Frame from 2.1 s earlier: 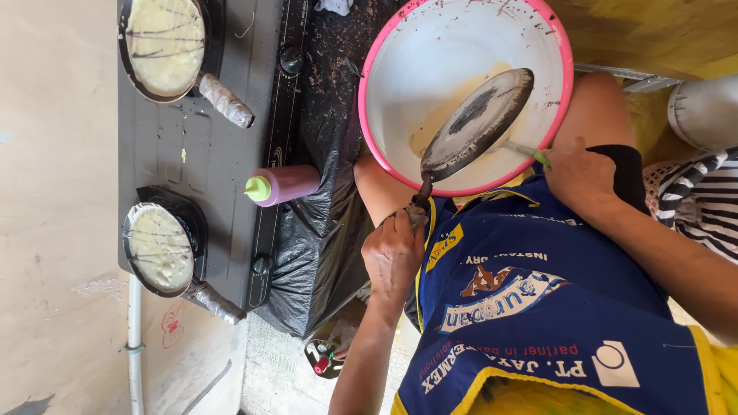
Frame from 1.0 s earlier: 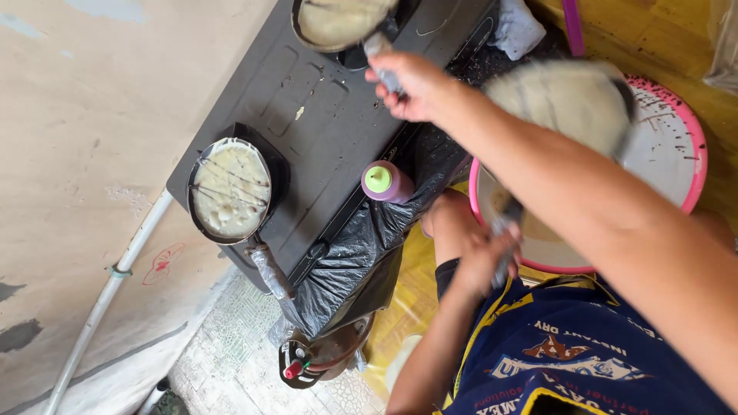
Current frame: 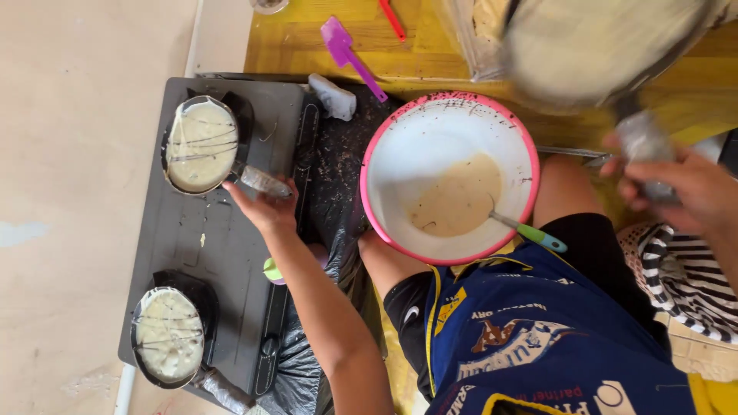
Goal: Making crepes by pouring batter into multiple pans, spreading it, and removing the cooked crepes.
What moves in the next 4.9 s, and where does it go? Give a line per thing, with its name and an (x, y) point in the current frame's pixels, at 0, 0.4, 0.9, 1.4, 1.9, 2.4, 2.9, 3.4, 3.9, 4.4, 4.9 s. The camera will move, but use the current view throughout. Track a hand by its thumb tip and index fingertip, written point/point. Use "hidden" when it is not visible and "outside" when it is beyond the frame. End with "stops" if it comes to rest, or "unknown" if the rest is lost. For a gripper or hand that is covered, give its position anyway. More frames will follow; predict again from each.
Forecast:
small black frying pan with wrapped handle: (605, 37) (626, 27) (384, 97) (128, 404) (171, 345) (479, 193) (493, 190) (376, 185) (94, 401) (379, 210) (392, 196)
purple squeeze bottle with green cap: (288, 266) (288, 266) (288, 266) (288, 266) (314, 237) (577, 221) (614, 157) (542, 177) (282, 290) (283, 280) (283, 280)
metal ladle with green handle: (514, 225) (514, 225) (514, 225) (514, 225) (514, 225) (514, 225) (514, 225) (514, 225) (514, 225) (510, 235) (506, 186)
left hand: (223, 188)/(265, 171) (393, 250)/(379, 253) (512, 248)/(460, 196) (342, 393)/(327, 384) (318, 379)/(313, 373) (476, 282)/(473, 290) (490, 278)/(486, 289) (413, 289)/(419, 287) outside (413, 300)/(417, 309) (404, 271)/(396, 290)
right hand: (634, 170)/(610, 140) (683, 96)/(716, 49) (500, 242)/(499, 196) (349, 279)/(327, 249) (308, 255)/(313, 209) (535, 243)/(550, 199) (572, 173)/(605, 139) (521, 190)/(524, 141) (305, 304)/(284, 262) (543, 236)/(547, 242) (556, 178)/(561, 181)

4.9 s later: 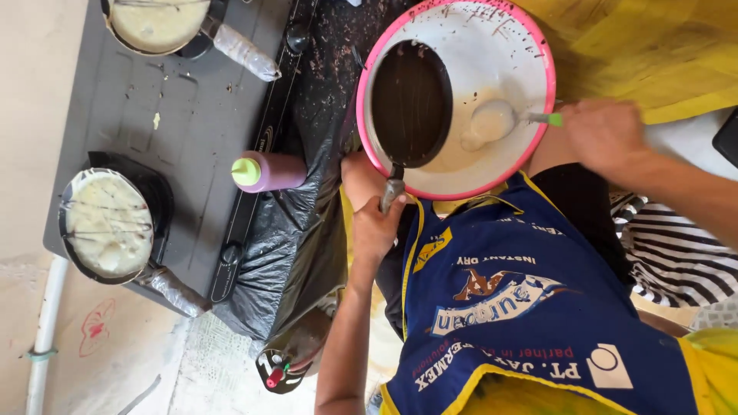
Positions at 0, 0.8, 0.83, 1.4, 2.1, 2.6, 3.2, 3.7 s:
small black frying pan with wrapped handle: (411, 104) (433, 100) (428, 99) (416, 104) (474, 91) (487, 99) (515, 65) (476, 83)
metal ladle with green handle: (533, 118) (512, 106) (511, 103) (502, 56) (527, 79) (547, 68) (544, 60) (588, 26)
left hand: (401, 198)/(387, 218) (404, 172)/(406, 192) (401, 171)/(405, 192) (415, 207)/(428, 214) (434, 161)/(438, 185) (448, 203)/(443, 208) (474, 205)/(474, 202) (439, 192)/(430, 205)
right hand: (580, 120)/(582, 125) (597, 125)/(591, 100) (598, 123)/(591, 97) (596, 96)/(593, 56) (618, 116)/(618, 80) (623, 110)/(636, 76) (635, 100)/(638, 63) (665, 89)/(683, 53)

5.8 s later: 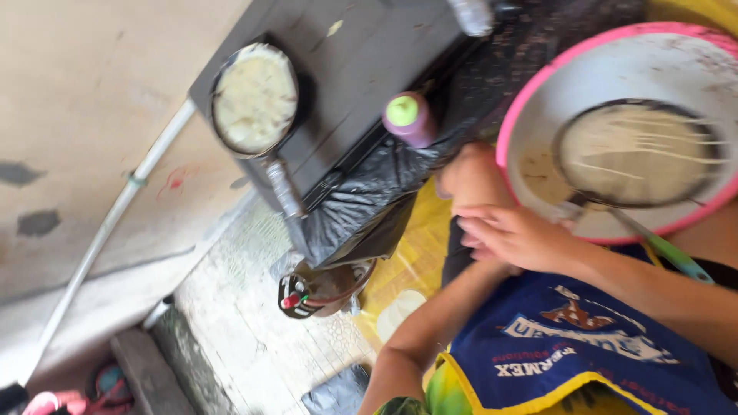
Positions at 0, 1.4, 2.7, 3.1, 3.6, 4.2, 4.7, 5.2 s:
small black frying pan with wrapped handle: (638, 154) (575, 116) (626, 115) (638, 115) (639, 114) (494, 55) (166, 260) (237, 95)
small black frying pan with wrapped handle: (254, 100) (254, 100) (254, 100) (254, 100) (254, 100) (254, 100) (242, 101) (306, 2)
left hand: (486, 226)/(480, 204) (506, 231)/(502, 234) (523, 232)/(519, 237) (529, 233)/(524, 238) (533, 236)/(527, 238) (458, 234)/(459, 234) (262, 284)/(273, 289) (287, 162)/(299, 170)
right hand: (471, 226)/(461, 211) (717, 207)/(726, 203) (715, 196)/(719, 187) (701, 200)/(709, 192) (696, 201)/(705, 197) (546, 179)/(541, 167) (280, 175)/(290, 184) (401, 84)/(380, 88)

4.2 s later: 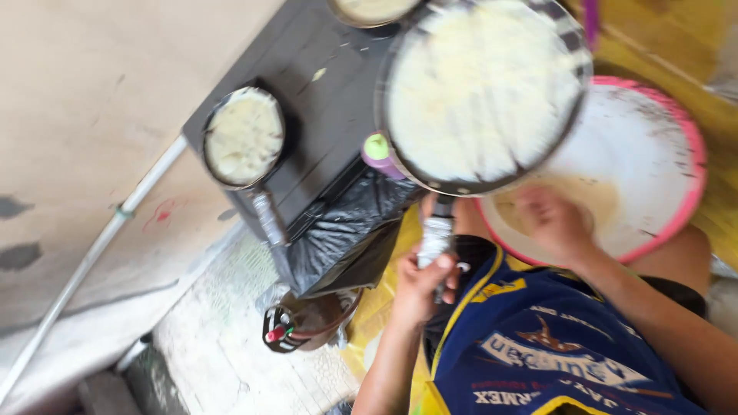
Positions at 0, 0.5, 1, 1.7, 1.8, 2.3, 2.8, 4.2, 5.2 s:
small black frying pan with wrapped handle: (484, 92) (155, 268) (243, 108) (323, 116) stops
small black frying pan with wrapped handle: (243, 137) (244, 116) (311, 32) outside outside outside (667, 37) (685, 219) (413, 104)
purple squeeze bottle with green cap: (382, 154) (382, 154) (382, 154) (382, 154) (382, 154) (382, 154) (382, 154) outside (564, 137)
left hand: (445, 258)/(446, 258) (246, 299)/(256, 305) (281, 177)/(292, 186) (355, 204)/(299, 205) (394, 206)/(341, 202) (452, 204)/(403, 183) (667, 288)/(625, 209) (581, 288)/(561, 300) (442, 263)/(440, 259)
right hand: (530, 209)/(525, 198) (273, 190)/(282, 199) (397, 112)/(377, 114) outside outside outside (690, 243)/(628, 236) (698, 270)/outside (536, 166)/(562, 119)

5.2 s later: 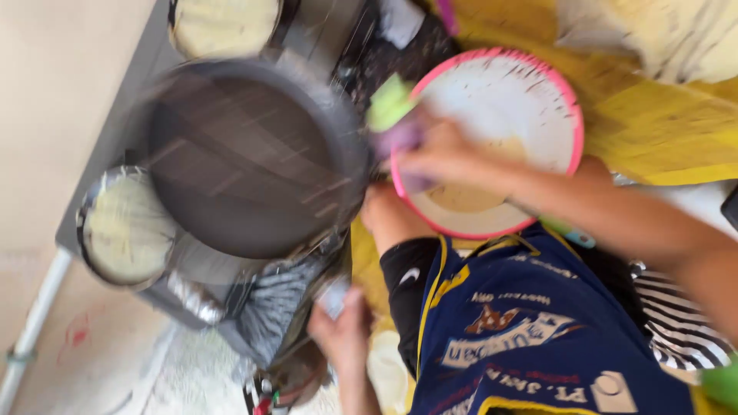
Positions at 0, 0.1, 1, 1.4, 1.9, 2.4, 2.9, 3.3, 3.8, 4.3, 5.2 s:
small black frying pan with wrapped handle: (248, 159) (133, 218) (449, 148) (449, 143) (465, 139) (445, 142) (472, 99) (501, 153) (520, 146) (528, 141) (518, 157)
purple squeeze bottle with green cap: (401, 136) (329, 173) (308, 185) stops
metal ladle with green handle: (559, 229) (554, 222) (529, 190) (558, 180) (531, 157) (531, 117) (543, 151) (551, 154) (574, 125) (528, 156) (504, 210)
left hand: (356, 292)/(355, 287) (326, 321)/(324, 310) (429, 234)/(423, 251) (411, 219)/(395, 230) (428, 202)/(425, 224) (417, 225)/(430, 240) (459, 203)/(464, 218) (465, 197)/(458, 225) (474, 239)/(470, 252) (474, 232)/(467, 248) (433, 242)/(409, 237)
right hand: (397, 166)/(401, 116) (338, 201)/(334, 146) (557, 191)/(562, 191) (616, 199)/(619, 184) (598, 185)/(599, 160) (599, 153)/(603, 121) (611, 191)/(617, 157) (603, 186)/(622, 162) (629, 165)/(647, 137) (588, 184)/(601, 161) (534, 217)/(540, 227)

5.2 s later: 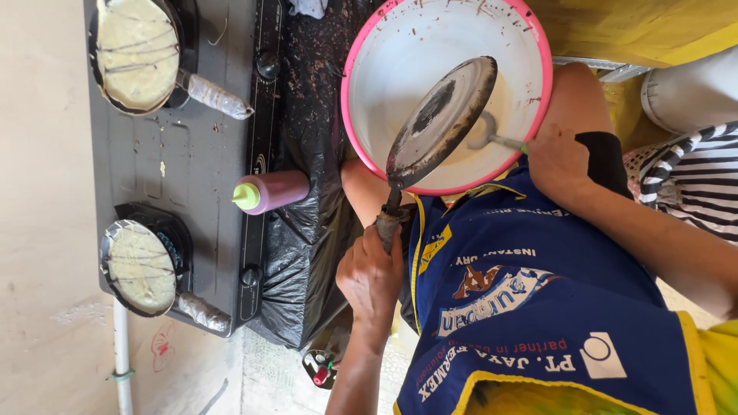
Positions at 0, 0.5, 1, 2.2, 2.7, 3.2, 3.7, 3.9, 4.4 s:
small black frying pan with wrapped handle: (137, 54) (137, 54) (137, 54) outside outside outside outside outside (128, 321)
small black frying pan with wrapped handle: (443, 121) (455, 117) (419, 128) (108, 61) (118, 55) stops
metal ladle with green handle: (507, 142) (511, 148) (513, 154) (522, 148) stops
left hand: (398, 225)/(372, 227) (393, 229)/(377, 227) (410, 205)/(400, 214) (187, 101)/(213, 103) (267, 146)/(329, 114) (315, 182)/(344, 176) (368, 164)/(369, 144) (407, 147)/(375, 113) (308, 318)/(300, 309)
right hand: (535, 145)/(544, 155) (536, 161)/(549, 147) (514, 143)/(521, 126) (513, 74)/(471, 68) (611, 116)/(587, 106) outside outside (427, 49)/(400, 99) (308, 217)/(283, 161)

